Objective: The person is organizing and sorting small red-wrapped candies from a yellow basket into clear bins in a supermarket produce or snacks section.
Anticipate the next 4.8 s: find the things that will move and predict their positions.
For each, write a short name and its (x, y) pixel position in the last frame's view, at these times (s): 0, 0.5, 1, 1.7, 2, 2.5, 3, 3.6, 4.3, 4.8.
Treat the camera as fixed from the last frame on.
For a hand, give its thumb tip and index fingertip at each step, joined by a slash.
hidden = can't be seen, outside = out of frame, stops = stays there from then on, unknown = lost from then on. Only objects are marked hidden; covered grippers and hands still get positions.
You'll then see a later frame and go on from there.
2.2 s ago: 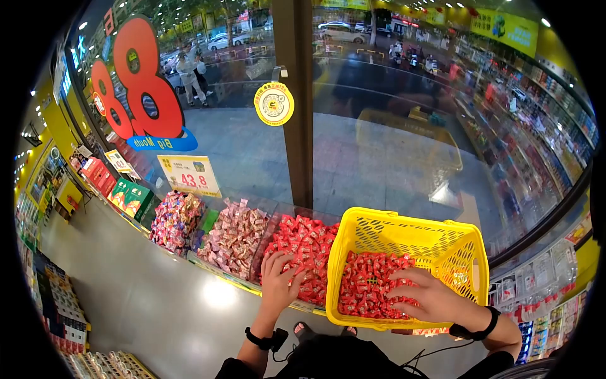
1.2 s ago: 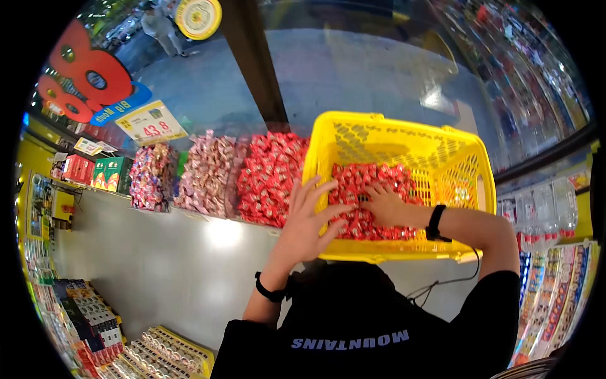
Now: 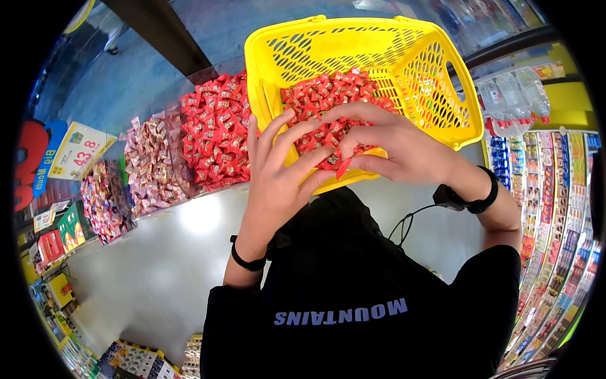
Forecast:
yellow plastic shopping basket: (360, 99) (360, 99) (360, 99) (360, 99) (360, 99) (360, 99) (360, 99) (361, 100) (369, 104) (393, 91)
red-wrapped candy: hidden (321, 156) (271, 159) hidden hidden hidden hidden hidden hidden hidden
left hand: (329, 174)/(324, 152) (215, 161)/(204, 156) (272, 163)/(261, 150) (242, 154)/(225, 135) (238, 155)/(229, 144) (257, 162)/(235, 137) (245, 154)/(236, 143) (268, 150)/(261, 123) (416, 62)/(432, 39) (394, 129)/(391, 103)
right hand: (351, 166)/(353, 159) (332, 154)/(327, 145) (289, 164)/(278, 149) (332, 134)/(312, 113) (319, 126)/(315, 119) (277, 115)/(275, 106) (336, 150)/(334, 137) (384, 137)/(387, 129) (456, 118)/(458, 108) (455, 121)/(459, 113)

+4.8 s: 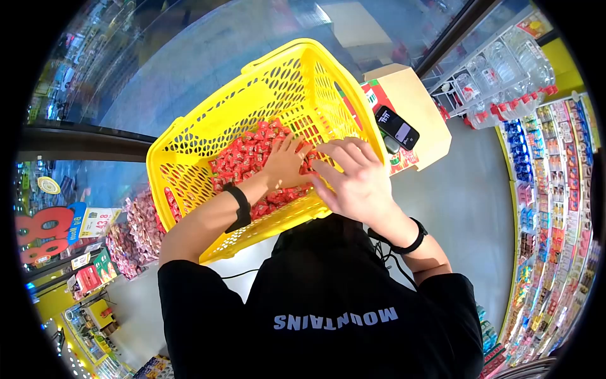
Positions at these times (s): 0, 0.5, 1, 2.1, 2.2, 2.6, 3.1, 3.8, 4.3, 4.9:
yellow plastic shopping basket: (270, 152) (276, 148) (257, 156) (239, 172) (239, 172) (250, 163) (256, 149) (219, 176) (235, 169) (235, 169)
red-wrapped candy: hidden hidden hidden hidden hidden hidden (307, 161) (135, 221) hidden hidden
left hand: (311, 175)/(308, 145) (302, 162)/(301, 151) (159, 188)/(149, 188) (127, 212)/(118, 197) (124, 218)/(115, 201) (285, 143)/(289, 123) (301, 171)/(299, 157) (144, 216)/(135, 218) (174, 215)/(169, 212) (158, 230)/(144, 222)
right hand: (319, 178)/(320, 166) (319, 178)/(321, 169) (317, 173)/(320, 164) (326, 169)/(324, 159) (324, 168)/(322, 161) (317, 171)/(320, 164) (315, 173)/(322, 165) (280, 187)/(290, 174) (277, 170)/(276, 158) (180, 206)/(186, 195)

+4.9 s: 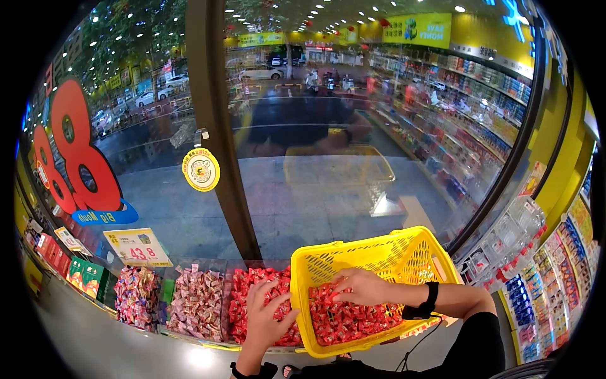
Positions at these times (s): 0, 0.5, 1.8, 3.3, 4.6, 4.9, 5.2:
red-wrapped candy: hidden hidden hidden hidden hidden (315, 296) (302, 306)
left hand: (296, 311)/(288, 298) (286, 312)/(282, 309) (321, 321)/(316, 310) (262, 303)/(255, 293) (276, 314)/(262, 295) (300, 316)/(288, 299) (298, 312)/(291, 305)
right hand: (335, 300)/(336, 295) (326, 317)/(318, 303) (329, 325)/(323, 311) (346, 317)/(335, 303) (340, 304)/(341, 295) (317, 303)/(316, 296) (312, 312)/(305, 301)

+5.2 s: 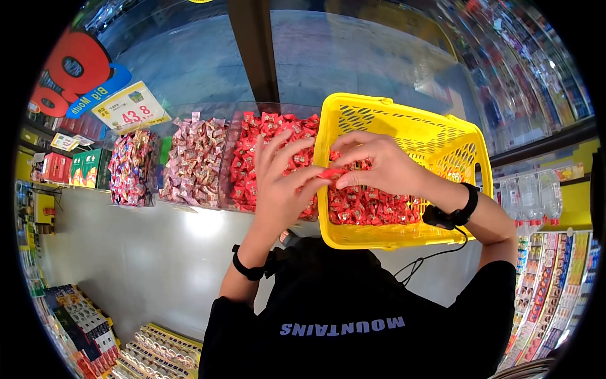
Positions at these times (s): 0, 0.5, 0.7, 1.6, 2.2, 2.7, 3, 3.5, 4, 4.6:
red-wrapped candy: hidden hidden hidden hidden (344, 165) (307, 159) hidden hidden hidden hidden
left hand: (322, 182)/(315, 169) (276, 177)/(261, 151) (280, 181)/(267, 156) (275, 168)/(265, 146) (297, 174)/(288, 149) (306, 171)/(298, 165) (253, 133)/(242, 120) (275, 178)/(270, 164) (266, 169)/(264, 158) (235, 183)/(229, 168)
right hand: (342, 187)/(335, 167) (353, 182)/(345, 158) (357, 185)/(347, 162) (367, 183)/(363, 175) (349, 172)/(354, 166) (332, 166)/(335, 155) (350, 173)/(345, 159) (348, 182)/(340, 168) (350, 171)/(348, 161) (351, 157)/(351, 148)

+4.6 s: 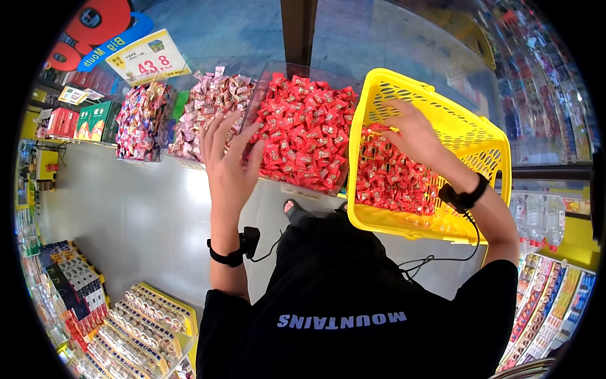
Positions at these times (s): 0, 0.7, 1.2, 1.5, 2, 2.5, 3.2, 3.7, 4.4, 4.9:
red-wrapped candy: hidden hidden hidden (377, 148) (343, 172) hidden hidden hidden hidden hidden
left hand: (261, 143)/(257, 126) (267, 163)/(265, 156) (246, 166)/(245, 164) (274, 158)/(275, 142) (330, 177)/(331, 168) (245, 158)/(245, 152) (300, 155)/(303, 148) (371, 174)/(367, 160) (304, 165)/(302, 145) (355, 180)/(357, 164)
right hand: (384, 136)/(385, 128) (383, 168)/(378, 153) (377, 172)/(373, 161) (380, 153)/(385, 146) (370, 178)/(368, 162) (381, 162)/(377, 145) (375, 155)/(378, 150) (390, 174)/(387, 163) (384, 194)/(379, 181) (383, 191)/(388, 178)

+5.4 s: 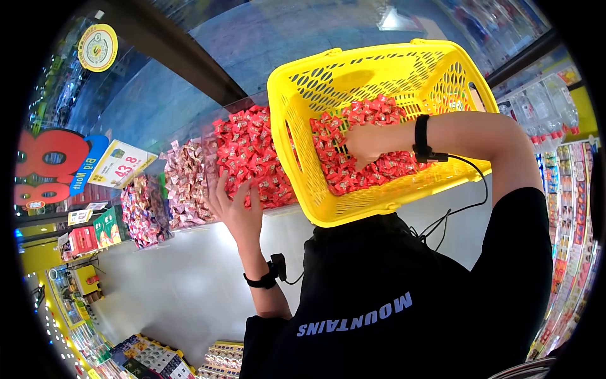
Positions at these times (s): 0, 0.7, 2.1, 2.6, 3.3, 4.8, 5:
yellow plastic shopping basket: (379, 131) (379, 131) (379, 131) (379, 131) (379, 131) (405, 123) (406, 124)
red-wrapped candy: hidden hidden hidden hidden hidden (430, 103) (383, 92)
left hand: (254, 187)/(249, 183) (276, 184)/(272, 177) (268, 197)/(263, 189) (313, 191)/(300, 174) (263, 176)/(256, 163) (425, 107)/(416, 101) (373, 95)/(368, 85)
right hand: (362, 172)/(364, 156) (354, 164)/(349, 150) (369, 146)/(364, 136) (322, 177)/(323, 165) (392, 145)/(386, 135) (463, 146)/(466, 138) (461, 146)/(463, 137)

